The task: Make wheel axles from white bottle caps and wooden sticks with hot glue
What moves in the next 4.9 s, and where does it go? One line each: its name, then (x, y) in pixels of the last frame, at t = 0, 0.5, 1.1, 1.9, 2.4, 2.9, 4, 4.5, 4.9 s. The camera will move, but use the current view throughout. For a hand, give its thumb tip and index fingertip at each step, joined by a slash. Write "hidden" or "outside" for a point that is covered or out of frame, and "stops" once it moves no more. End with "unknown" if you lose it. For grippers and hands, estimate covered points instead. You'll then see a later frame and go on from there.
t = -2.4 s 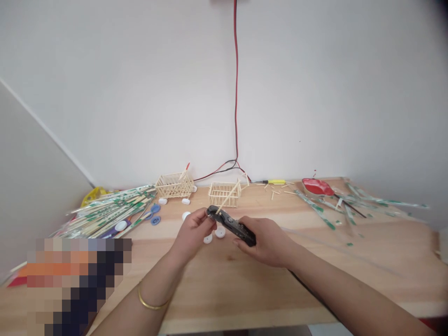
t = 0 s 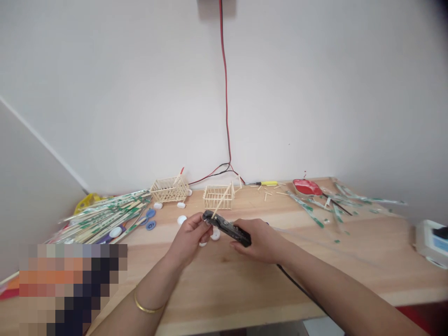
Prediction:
black cutting pliers: (227, 228) (228, 229) (227, 241) (223, 243) (230, 252) (277, 206) (287, 214) stops
wooden stick: (222, 201) (222, 201) (217, 211) (216, 213) (221, 219) (213, 214) (213, 229) (223, 230) (229, 236)
wooden stick: hidden hidden (199, 262) (195, 264) (192, 272) (202, 252) (220, 230) hidden hidden
left hand: (212, 220)/(213, 224) (211, 220)/(212, 223) (210, 248)/(221, 219) (209, 249)/(220, 222) (205, 258)/(219, 225) (217, 241)/(222, 222) (214, 220)/(208, 218) (225, 235)/(227, 234) (229, 243)/(229, 241)
right hand: (235, 245)/(237, 239) (237, 244)/(238, 240) (238, 260)/(235, 255) (232, 263)/(239, 261) (241, 276)/(246, 269) (280, 222)/(282, 206) (218, 231)/(221, 235) (227, 239)/(230, 247) (230, 247)/(232, 250)

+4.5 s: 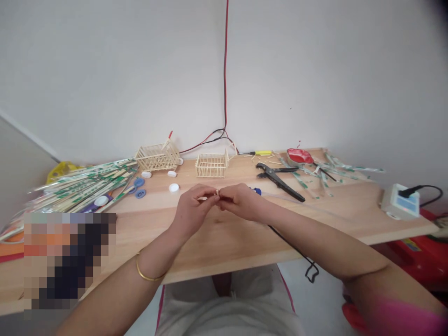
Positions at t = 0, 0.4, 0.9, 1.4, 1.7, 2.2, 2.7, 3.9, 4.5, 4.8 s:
wooden stick: (216, 194) (221, 200) (223, 203) (224, 203) (220, 202) (209, 193) (210, 189) (204, 191) (208, 191) (204, 190)
left hand: (218, 198)/(219, 197) (221, 206)/(222, 204) (224, 207)/(224, 208) (224, 206)/(224, 207) (222, 202)/(220, 205) (210, 187)/(205, 192) (209, 184)/(208, 187) (209, 186)/(209, 189) (212, 188)/(214, 194) (208, 187)/(211, 192)
right hand: (219, 202)/(223, 209) (221, 210)/(223, 212) (221, 214)/(223, 216) (221, 213)/(223, 215) (222, 213)/(223, 216) (220, 198)/(223, 212) (216, 206)/(222, 212) (242, 193)/(241, 191) (280, 189)/(275, 167) (281, 188)/(274, 168)

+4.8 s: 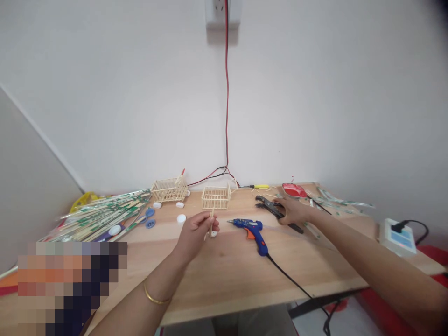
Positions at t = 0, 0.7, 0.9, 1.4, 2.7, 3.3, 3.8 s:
black cutting pliers: (276, 211) (242, 224) (233, 227) (230, 228) (254, 249) (249, 241) (274, 210)
wooden stick: (211, 222) (209, 226) (206, 227) (201, 231) (228, 244) (224, 240) (220, 237)
wooden stick: (212, 225) hidden hidden hidden hidden hidden (222, 242)
left hand: (215, 219)/(217, 224) (212, 224)/(217, 228) (210, 224)/(216, 226) (208, 225)/(214, 228) (237, 246)/(239, 253) (235, 239)/(236, 246) (223, 225)/(222, 223)
right hand: (281, 222)/(273, 202) (253, 239)/(243, 218) (245, 243)/(234, 223) (241, 241)/(237, 229) (258, 266)/(267, 258) (255, 253)/(264, 249) (274, 220)/(282, 210)

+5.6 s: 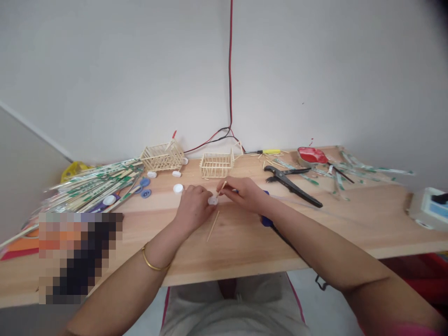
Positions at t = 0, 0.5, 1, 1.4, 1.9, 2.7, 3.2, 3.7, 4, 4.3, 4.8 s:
wooden stick: (221, 189) (221, 192) (220, 192) (220, 183) (223, 186) (243, 193) (243, 190) (232, 190) (222, 190) (221, 190) (223, 197)
white bottle cap: (213, 200) (213, 196) (211, 197) (211, 193) (208, 188) (213, 189) (215, 196) (215, 197) (213, 197) hidden hidden
left hand: (213, 205)/(212, 204) (215, 203)/(215, 195) (215, 201)/(215, 195) (216, 198)/(213, 190) (213, 195)/(212, 181) (210, 184)/(221, 181) (222, 204)/(219, 188) (223, 206)/(221, 191) (221, 201)/(222, 191) (220, 200)/(222, 200) (224, 203)/(224, 205)
right hand: (224, 190)/(219, 193) (222, 193)/(217, 196) (218, 196)/(216, 198) (220, 186)/(218, 188) (229, 189)/(219, 187) (243, 196)/(233, 195) (243, 190)/(237, 195) (225, 192)/(224, 200) (216, 193)/(217, 199) (215, 196)/(219, 200) (227, 203)/(220, 191)

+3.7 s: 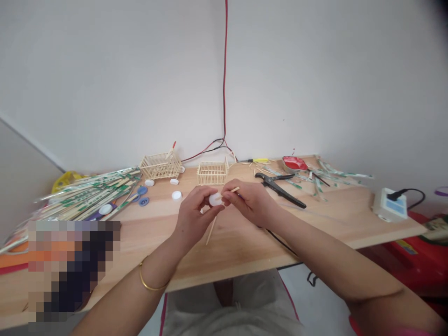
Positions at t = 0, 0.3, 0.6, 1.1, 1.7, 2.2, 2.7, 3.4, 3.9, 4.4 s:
wooden stick: (230, 192) (221, 193) (220, 194) (222, 200) (221, 199) (230, 206) (229, 213) (211, 201) (225, 214) (206, 199)
white bottle cap: (216, 199) (214, 200) hidden hidden hidden (228, 216) (229, 222) (231, 221) (231, 221) (219, 205)
left hand: (223, 207)/(221, 194) (220, 204)/(221, 195) (219, 203)/(221, 204) (223, 206)/(222, 208) (223, 208)/(223, 209) (229, 221)/(230, 215) (231, 226)/(227, 223) (219, 205)/(220, 205) (230, 226)/(227, 218) (220, 206)/(216, 209)
right hand: (225, 194)/(224, 202) (216, 196)/(217, 202) (215, 199)/(218, 203) (225, 206)/(219, 195) (223, 214)/(219, 201) (233, 209)/(232, 213) (233, 216)/(234, 219) (266, 201)/(261, 202) (251, 208)/(267, 215) unknown

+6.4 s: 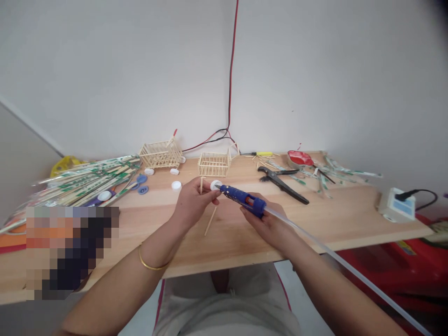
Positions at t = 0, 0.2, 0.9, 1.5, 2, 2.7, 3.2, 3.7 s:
blue hot glue gun: (244, 200) (245, 199) (239, 198) (243, 199) (248, 191) (268, 187) (272, 187) (272, 187)
wooden stick: (202, 185) (202, 186) (209, 194) (201, 190) (195, 182) (222, 207) (221, 193) (227, 206)
white bottle cap: (216, 186) (215, 187) (213, 182) (215, 182) (212, 181) (231, 216) (232, 221) (231, 220)
left hand: (220, 191)/(213, 191) (220, 191)/(213, 192) (211, 188)/(212, 187) (216, 188)/(214, 188) (212, 182)/(210, 188) (226, 213)/(218, 220) (227, 195)/(230, 198) (234, 211)/(233, 220)
right hand: (244, 209)/(242, 202) (244, 208)/(241, 201) (238, 204)/(235, 211) (238, 207)/(236, 203) (240, 202)/(239, 205) (269, 195)/(280, 198) (230, 231)/(230, 220) (230, 229)/(231, 220)

